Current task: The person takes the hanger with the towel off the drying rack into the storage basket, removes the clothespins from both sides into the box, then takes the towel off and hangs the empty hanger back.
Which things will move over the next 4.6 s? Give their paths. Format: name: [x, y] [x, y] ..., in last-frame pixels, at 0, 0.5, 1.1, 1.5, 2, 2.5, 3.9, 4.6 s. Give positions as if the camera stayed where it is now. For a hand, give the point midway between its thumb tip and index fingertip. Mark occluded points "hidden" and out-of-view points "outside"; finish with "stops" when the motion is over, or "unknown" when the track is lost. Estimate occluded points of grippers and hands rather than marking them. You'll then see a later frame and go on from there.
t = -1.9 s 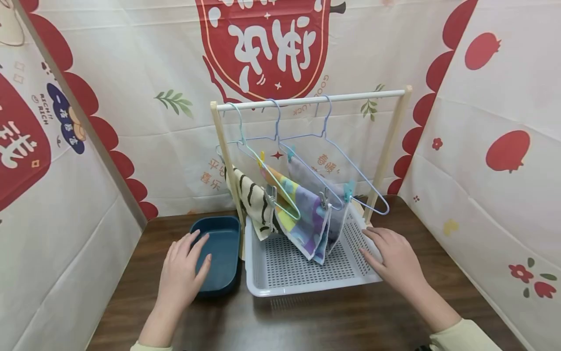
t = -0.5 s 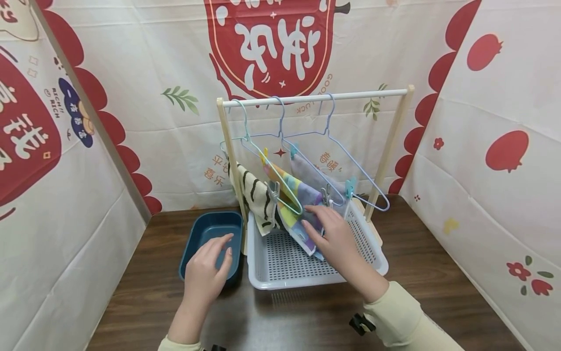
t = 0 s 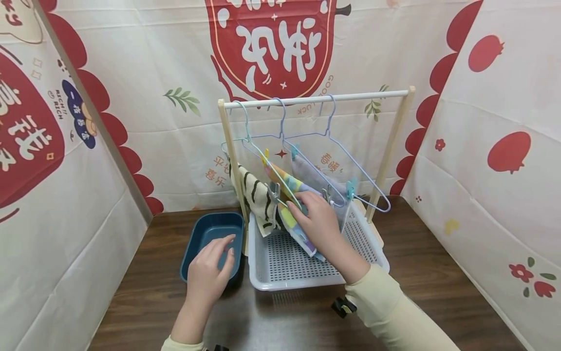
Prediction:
mint green wire hanger: [251, 141] [251, 142] [250, 139] [255, 134] [262, 127] [275, 134] [328, 151] [327, 176]
cream towel with dark stripes: [259, 198] [259, 198] [258, 198] [260, 194] [264, 192] [272, 199] [306, 213] [311, 235]
silver metal clothespin: hidden hidden hidden hidden hidden [240, 153] [266, 160] [261, 199]
silver metal clothespin: [275, 191] [276, 191] [275, 189] [280, 186] [292, 183] [307, 192] [371, 204] [371, 228]
left hand: [243, 243] [243, 243] [241, 242] [244, 234] [247, 230] [245, 231] [240, 236] [246, 234]
right hand: [298, 201] [298, 196] [299, 187] [303, 182] [317, 181] [335, 190] [411, 206] [409, 221]

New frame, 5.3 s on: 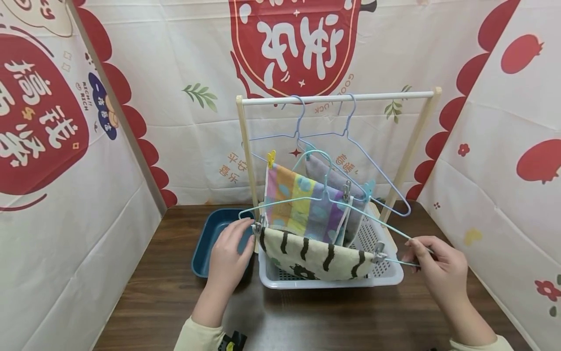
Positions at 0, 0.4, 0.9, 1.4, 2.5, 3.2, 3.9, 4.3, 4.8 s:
mint green wire hanger: [326, 198] [322, 203] [318, 209] [320, 210] [327, 207] [328, 205] [323, 207] stops
silver metal clothespin: [258, 229] [258, 229] [257, 235] [255, 239] [253, 240] [251, 236] [238, 232] [229, 236] [225, 242]
silver metal clothespin: [380, 253] [378, 257] [375, 261] [377, 262] [380, 265] [381, 265] [377, 262] stops
left hand: [262, 229] [265, 231] [266, 239] [267, 238] [260, 243] [251, 239] [235, 234] [226, 235] [224, 239]
right hand: [419, 242] [418, 247] [415, 252] [416, 252] [419, 250] [420, 249] [415, 252] stops

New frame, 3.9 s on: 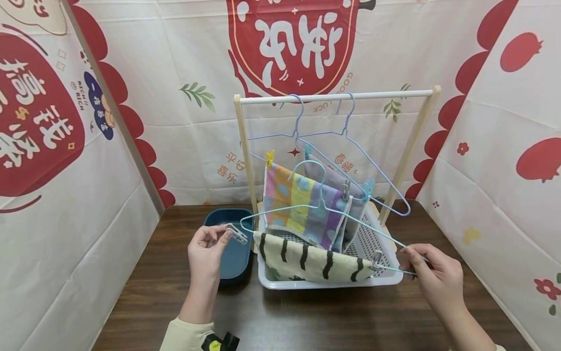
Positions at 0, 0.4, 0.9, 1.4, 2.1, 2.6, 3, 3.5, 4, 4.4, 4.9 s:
cream towel with dark stripes: [311, 260] [311, 259] [311, 260] [311, 260] [310, 260] [311, 260] [313, 263] [323, 266] [286, 255] stops
silver metal clothespin: [237, 233] [228, 237] [223, 243] [230, 267] stops
left hand: [233, 235] [225, 235] [222, 240] [226, 245] [238, 238] [267, 234] [296, 238] [331, 250] [355, 258] [368, 261] [375, 262]
right hand: [415, 251] [414, 251] [412, 252] [411, 253] [409, 253] [407, 251] stops

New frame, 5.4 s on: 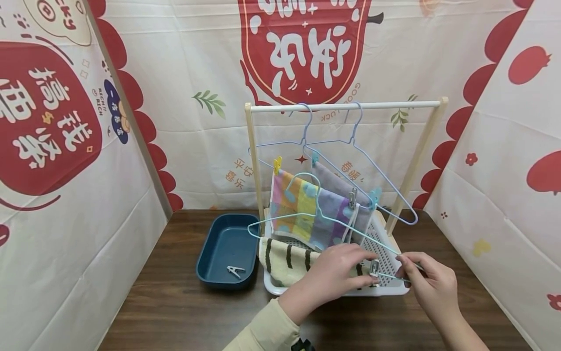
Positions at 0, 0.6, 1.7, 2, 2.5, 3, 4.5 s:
cream towel with dark stripes: [290, 261] [291, 263] [291, 263] [291, 263] [291, 265] [292, 264] [323, 270]
silver metal clothespin: [374, 269] [371, 270] [371, 272] [370, 271] [370, 269] [363, 261] [315, 245]
left hand: [387, 270] [386, 269] [387, 272] [385, 270] [388, 269] [385, 262] [337, 244]

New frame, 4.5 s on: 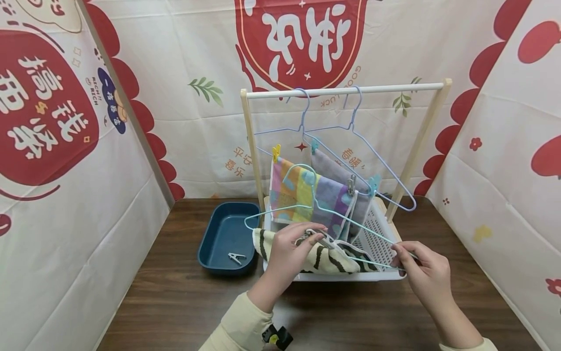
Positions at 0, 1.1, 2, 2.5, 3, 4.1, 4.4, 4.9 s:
cream towel with dark stripes: [320, 258] [321, 256] [311, 252] stops
silver metal clothespin: [311, 234] [297, 232] [241, 226] [230, 232] [222, 239] hidden hidden hidden
left hand: [333, 232] [314, 229] [247, 221] [235, 225] [227, 232] [249, 236] [259, 234] [268, 232]

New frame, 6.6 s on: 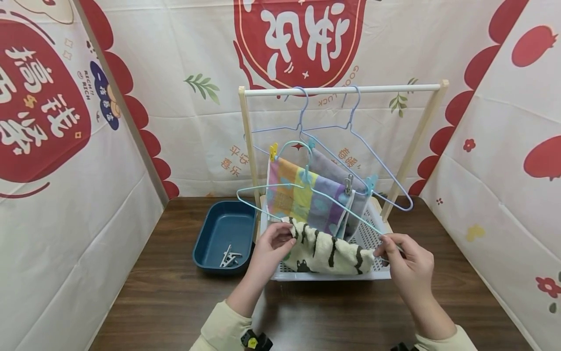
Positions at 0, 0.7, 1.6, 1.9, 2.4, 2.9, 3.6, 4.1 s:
mint green wire hanger: [306, 186] [295, 184] [287, 179] [284, 179] [283, 175] [282, 177] [278, 177] [290, 177]
cream towel with dark stripes: [325, 251] [324, 251] [320, 250] [318, 248] [317, 246] [316, 246] [316, 248] [312, 251]
left hand: [304, 234] [312, 238] [320, 240] [323, 243] [325, 244] [327, 245] [321, 244] [312, 242]
right hand: [390, 238] [372, 239] [353, 241] [347, 240] [342, 241] [341, 243] [341, 246] [351, 244]

